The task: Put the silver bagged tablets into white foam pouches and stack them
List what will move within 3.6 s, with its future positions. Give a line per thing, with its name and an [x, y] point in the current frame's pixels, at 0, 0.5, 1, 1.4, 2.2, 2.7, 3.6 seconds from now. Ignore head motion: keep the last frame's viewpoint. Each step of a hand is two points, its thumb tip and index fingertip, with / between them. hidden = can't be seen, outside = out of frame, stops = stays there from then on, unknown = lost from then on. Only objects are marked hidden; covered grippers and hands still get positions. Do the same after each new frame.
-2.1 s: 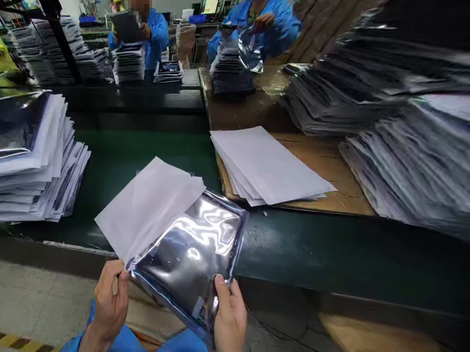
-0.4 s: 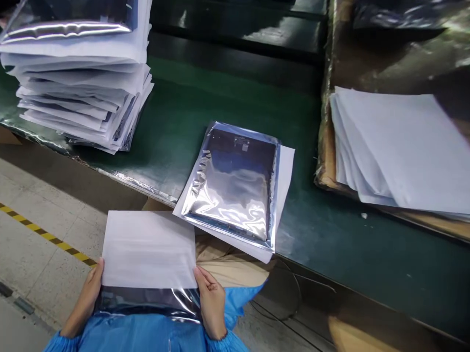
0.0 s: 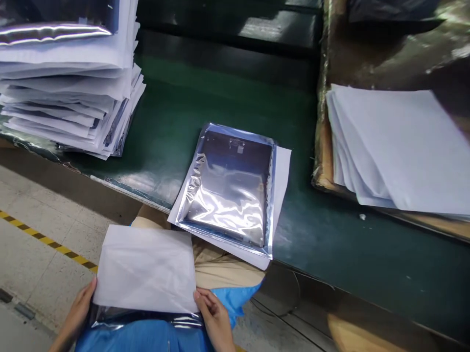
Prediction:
white foam pouch: [145, 269] [148, 264] [148, 275] [148, 281] [117, 276] [347, 120] hidden
left hand: [100, 272]/[106, 281] [112, 245]/[115, 249] [113, 267]/[112, 271] [111, 290]/[114, 296] [79, 300]/[83, 290] unknown
right hand: [195, 291]/[190, 288] [190, 247]/[188, 242] [190, 258]/[187, 255] [191, 276]/[185, 264] [155, 285]/[148, 260] outside [285, 191]/[273, 189]

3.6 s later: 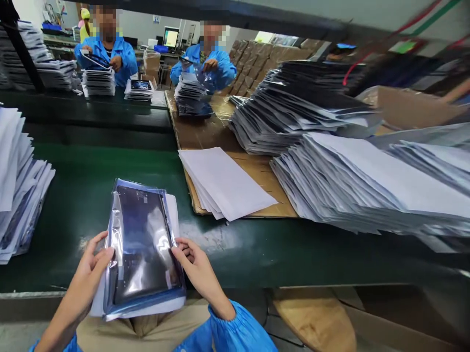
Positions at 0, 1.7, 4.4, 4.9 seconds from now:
tablet in silver bag: [143, 246] [187, 308] outside outside
white foam pouch: [173, 230] [131, 228] outside outside
left hand: [113, 247]/[112, 240] [123, 283]/[146, 260] outside outside
right hand: [173, 247]/[174, 242] [225, 320]/[214, 305] [132, 349]/[132, 341] outside

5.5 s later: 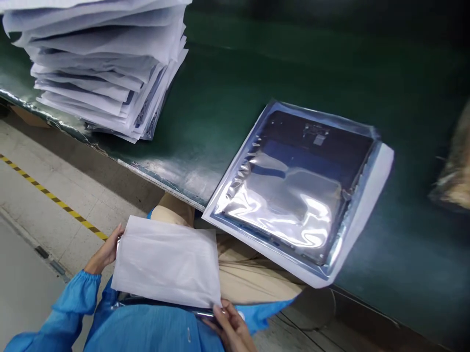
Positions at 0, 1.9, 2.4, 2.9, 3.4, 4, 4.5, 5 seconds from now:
tablet in silver bag: [165, 304] [174, 283] [171, 299] hidden hidden hidden hidden hidden
white foam pouch: [167, 262] [171, 241] [178, 256] [176, 260] [175, 244] [174, 250] [160, 263] hidden
left hand: [127, 224]/[134, 230] [136, 221]/[141, 220] [139, 237]/[144, 239] [142, 236]/[142, 235] [135, 226]/[144, 227] [132, 245]/[134, 239] [116, 291]/[116, 270] unknown
right hand: [215, 301]/[211, 300] [221, 225]/[218, 223] [225, 266]/[220, 264] [218, 290]/[212, 304] [213, 262]/[205, 259] [228, 264]/[219, 254] [192, 283]/[189, 257] unknown

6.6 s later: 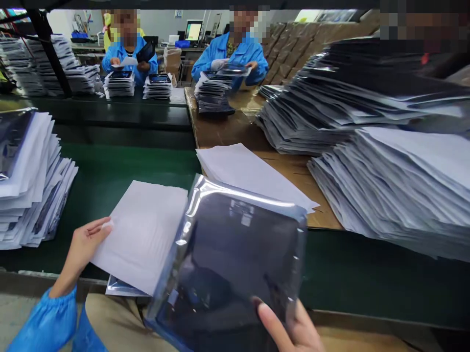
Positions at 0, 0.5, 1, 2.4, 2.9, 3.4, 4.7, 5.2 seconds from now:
tablet in silver bag: [231, 274] [210, 290] [189, 306] [182, 307] outside outside outside outside
white foam pouch: [140, 235] [137, 219] [141, 221] [128, 248] [91, 331] [109, 340] outside outside
left hand: [114, 227]/[110, 220] [157, 256]/[153, 253] [126, 274]/[149, 248] [68, 320]/[88, 304] outside outside outside outside

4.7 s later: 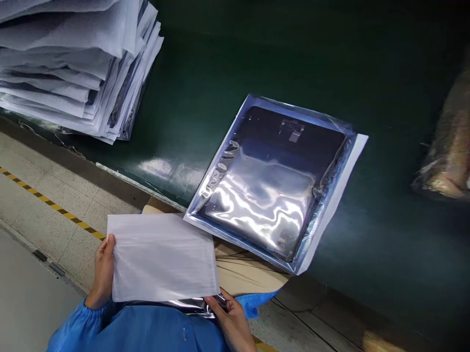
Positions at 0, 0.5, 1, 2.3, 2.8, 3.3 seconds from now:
white foam pouch: [162, 257] [162, 259] [164, 258] [154, 264] [64, 323] hidden
left hand: [118, 232]/[123, 234] [126, 254]/[127, 254] [131, 236]/[132, 235] [121, 277]/[124, 264] unknown

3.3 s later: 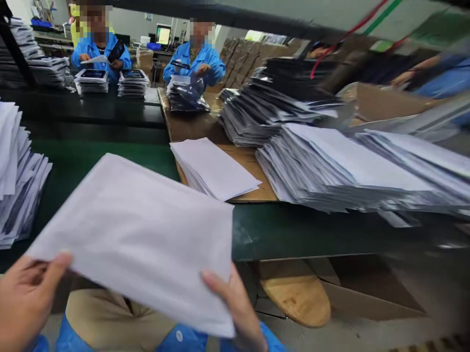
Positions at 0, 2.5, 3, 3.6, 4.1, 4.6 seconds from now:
white foam pouch: [143, 240] [280, 140] [280, 140] hidden hidden hidden
tablet in silver bag: hidden hidden hidden [162, 269] [156, 268] [153, 263]
left hand: [81, 247]/[75, 231] [115, 237]/[117, 239] [115, 237]/[110, 243] [87, 287]/[92, 279] [101, 249]/[99, 251] [86, 262]/[82, 264]

